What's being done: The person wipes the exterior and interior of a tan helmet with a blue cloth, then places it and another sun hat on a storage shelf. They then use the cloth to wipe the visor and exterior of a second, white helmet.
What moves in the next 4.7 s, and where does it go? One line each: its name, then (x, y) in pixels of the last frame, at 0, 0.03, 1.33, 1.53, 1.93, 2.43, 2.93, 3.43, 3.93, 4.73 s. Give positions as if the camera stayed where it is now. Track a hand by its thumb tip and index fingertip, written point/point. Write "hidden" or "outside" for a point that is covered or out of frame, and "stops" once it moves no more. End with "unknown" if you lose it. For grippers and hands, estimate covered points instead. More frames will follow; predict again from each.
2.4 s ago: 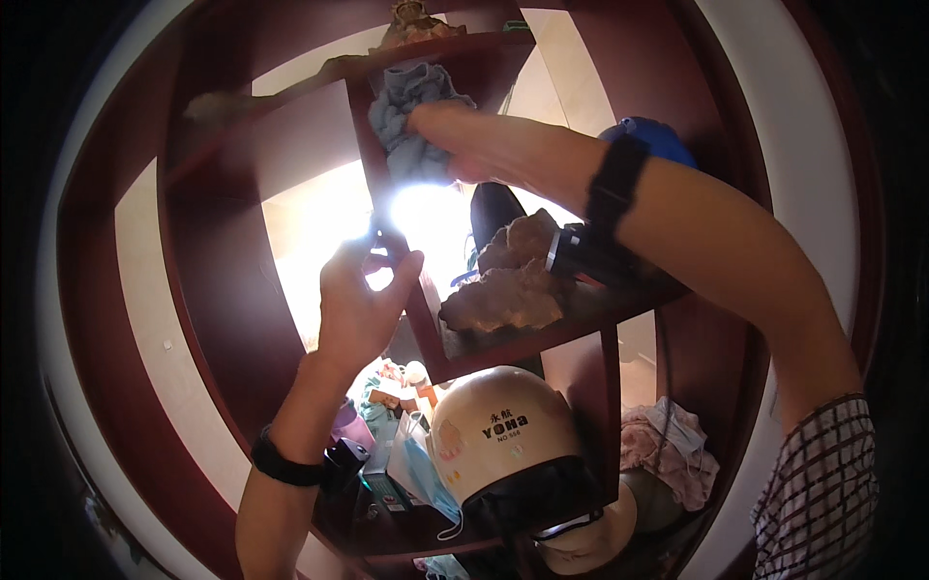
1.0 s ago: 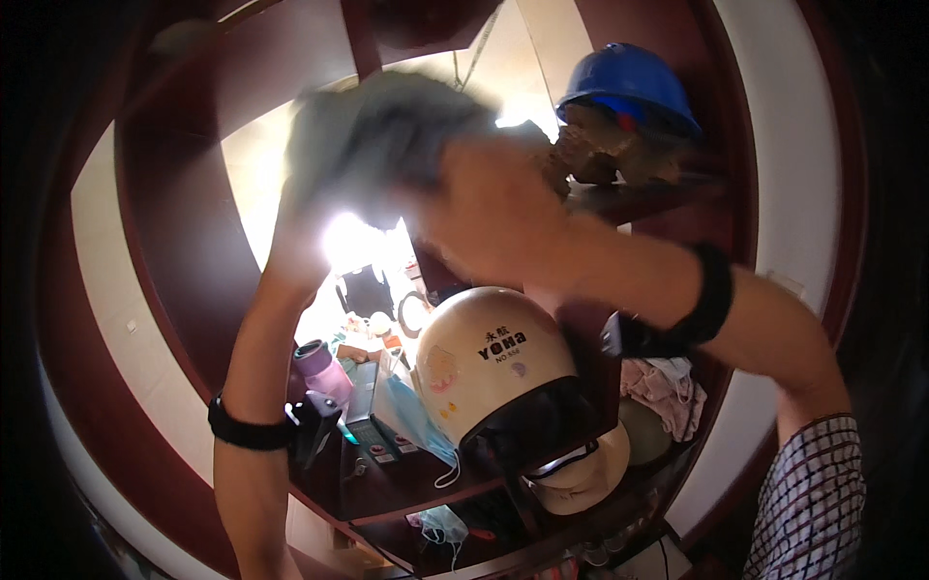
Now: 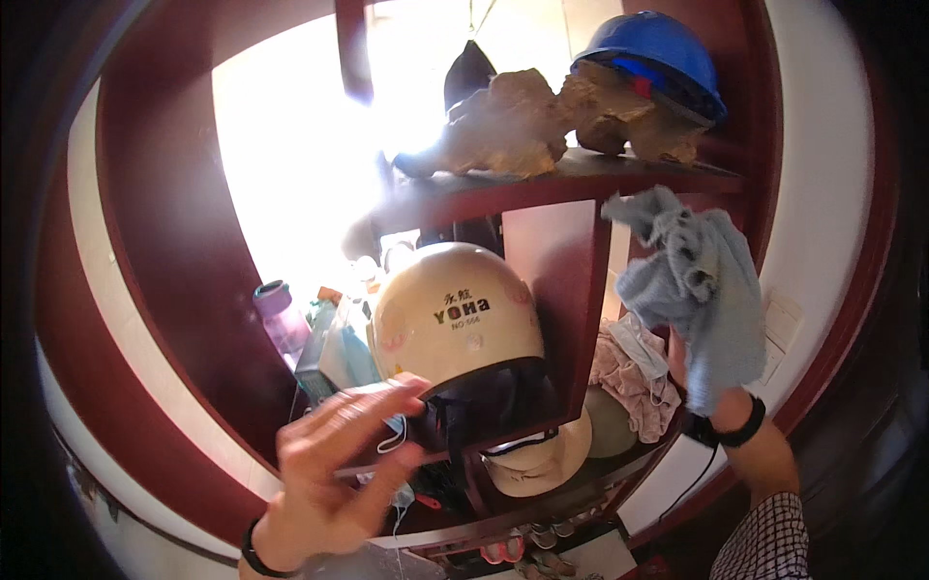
blue cloth: (697, 283) (695, 291) (656, 384) (638, 421) (639, 474) (655, 491) (643, 528) outside outside outside
tan helmet with clear visor: (459, 331) (459, 331) (459, 331) (459, 331) (469, 332) (467, 340) (452, 468) outside outside outside
left hand: (410, 450)/(410, 392) (426, 462)/(426, 405) (450, 450)/(458, 414) (428, 409)/(456, 378) (445, 333)/(445, 306) (453, 357)/(425, 327) outside/(356, 517) outside outside outside
right hand: (677, 325)/(675, 286) (676, 335)/(674, 296) (662, 399)/(660, 371) (637, 441)/(636, 410) (630, 493)/(633, 449) (650, 504)/(644, 472) (634, 546)/(638, 510) outside/(588, 572) outside outside

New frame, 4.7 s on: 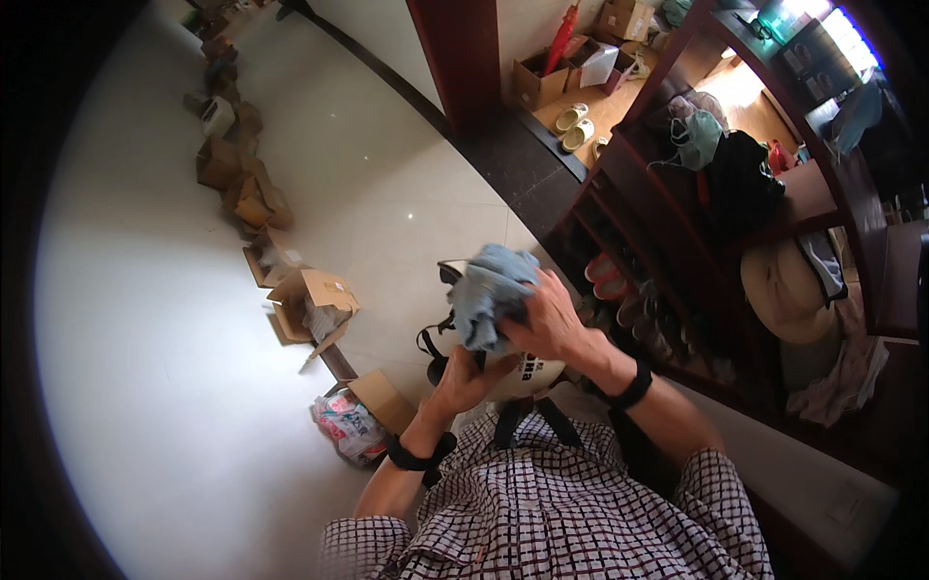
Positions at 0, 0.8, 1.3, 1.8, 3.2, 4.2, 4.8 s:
blue cloth: (491, 294) (546, 263) (470, 313) (450, 273) (570, 265) (601, 269) (511, 293)
tan helmet with clear visor: (511, 355) (464, 304) (479, 268) (511, 284) (453, 249) (462, 279) (445, 308)
left hand: (510, 361)/(507, 342) (437, 315)/(449, 311) (411, 269)/(448, 260) (399, 280)/(436, 253) (354, 275)/(376, 251) (349, 305)/(381, 287) (380, 309)/(413, 306)
right hand: (502, 316)/(488, 275) (552, 271)/(544, 247) (468, 367)/(458, 339) (451, 321)/(450, 292) (559, 301)/(567, 274) (599, 278)/(591, 253) (509, 351)/(518, 322)

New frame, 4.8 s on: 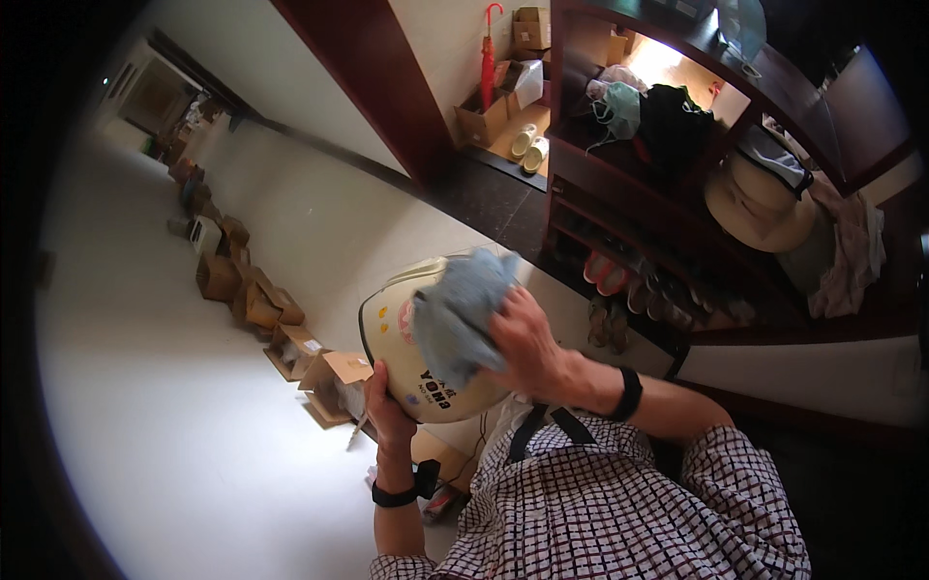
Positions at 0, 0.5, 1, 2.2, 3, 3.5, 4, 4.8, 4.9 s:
blue cloth: (464, 312) (581, 311) (581, 303) (534, 314) (546, 231) (572, 219) (475, 240) (581, 258) (591, 280)
tan helmet with clear visor: (428, 345) (445, 330) (471, 332) (447, 334) (449, 344) (452, 324) (455, 358) (459, 314) (470, 313)
left hand: (371, 360)/(400, 351) (365, 384)/(380, 366) (450, 407)/(446, 360) (456, 402)/(444, 382) (411, 447)/(393, 379) (426, 421)/(399, 358) (413, 442)/(395, 369) (360, 396)/(383, 356) (364, 389)/(389, 349)
right hand: (481, 364)/(478, 335) (588, 313)/(573, 307) (576, 308)/(559, 302) (566, 331)/(556, 313) (561, 254)/(548, 246) (554, 258)/(549, 245) (505, 260)/(498, 235) (604, 270)/(572, 264) (609, 279)/(578, 267)

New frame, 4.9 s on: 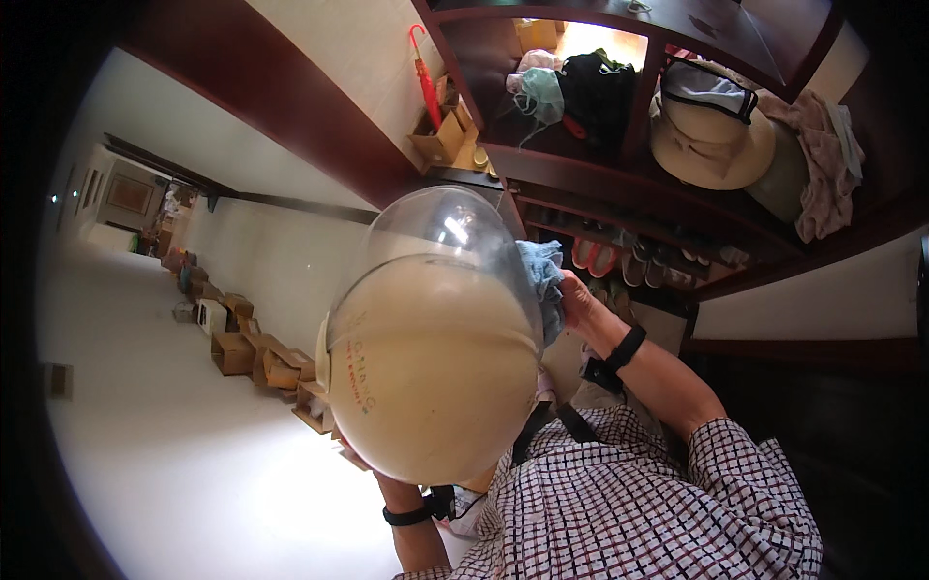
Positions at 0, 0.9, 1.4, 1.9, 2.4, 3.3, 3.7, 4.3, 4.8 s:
blue cloth: (541, 280) (558, 281) (558, 269) (565, 284) (558, 298) (529, 302) (513, 341) (468, 367) (479, 435)
tan helmet with clear visor: (431, 344) (434, 337) (441, 345) (460, 344) (447, 342) (438, 358) (438, 373) (473, 384) (474, 414)
left hand: (353, 432)/(367, 393) (364, 422)/(381, 386) (357, 426)/(375, 390) (387, 416)/(411, 384) (398, 412)/(426, 384) (400, 414)/(430, 387) (392, 411)/(424, 384) (397, 395)/(431, 371) (397, 416)/(432, 392)
right hand: (559, 274)/(526, 270) (561, 271)/(539, 258) (556, 251)/(538, 241) (559, 272)/(543, 265) (556, 274)/(532, 271) (518, 308)/(504, 270) (499, 385)/(477, 339) (489, 308)/(450, 325) (521, 438)/(481, 430)

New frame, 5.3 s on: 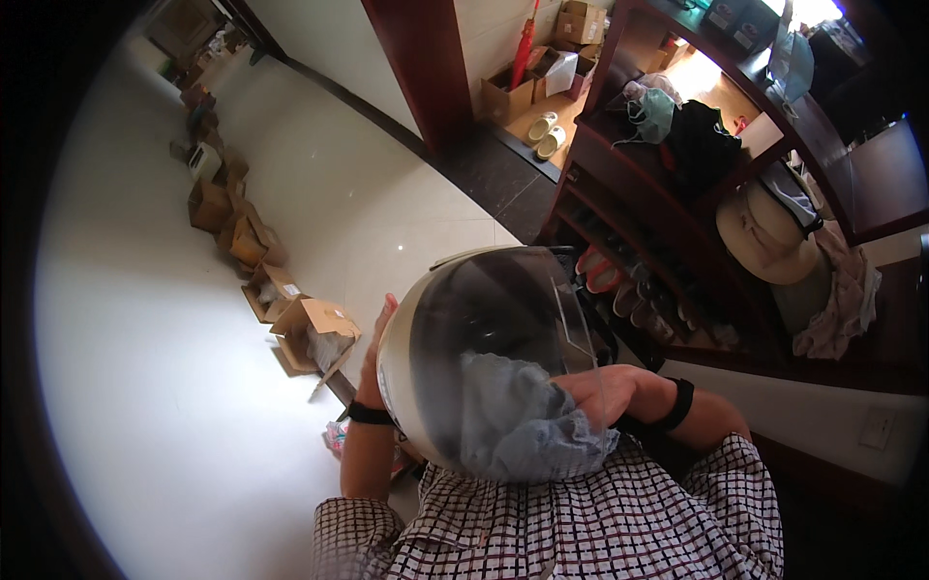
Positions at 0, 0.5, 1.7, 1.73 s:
blue cloth: (530, 420) (542, 419) (602, 445) (600, 442)
tan helmet with clear visor: (486, 362) (502, 376) (485, 373) (485, 374)
left hand: (378, 302)/(428, 298) (423, 370)/(479, 266) (415, 337)/(455, 284) (416, 337)/(456, 285)
right hand: (550, 443)/(499, 431) (569, 429)/(527, 404) (596, 475)/(576, 425) (595, 471)/(576, 423)

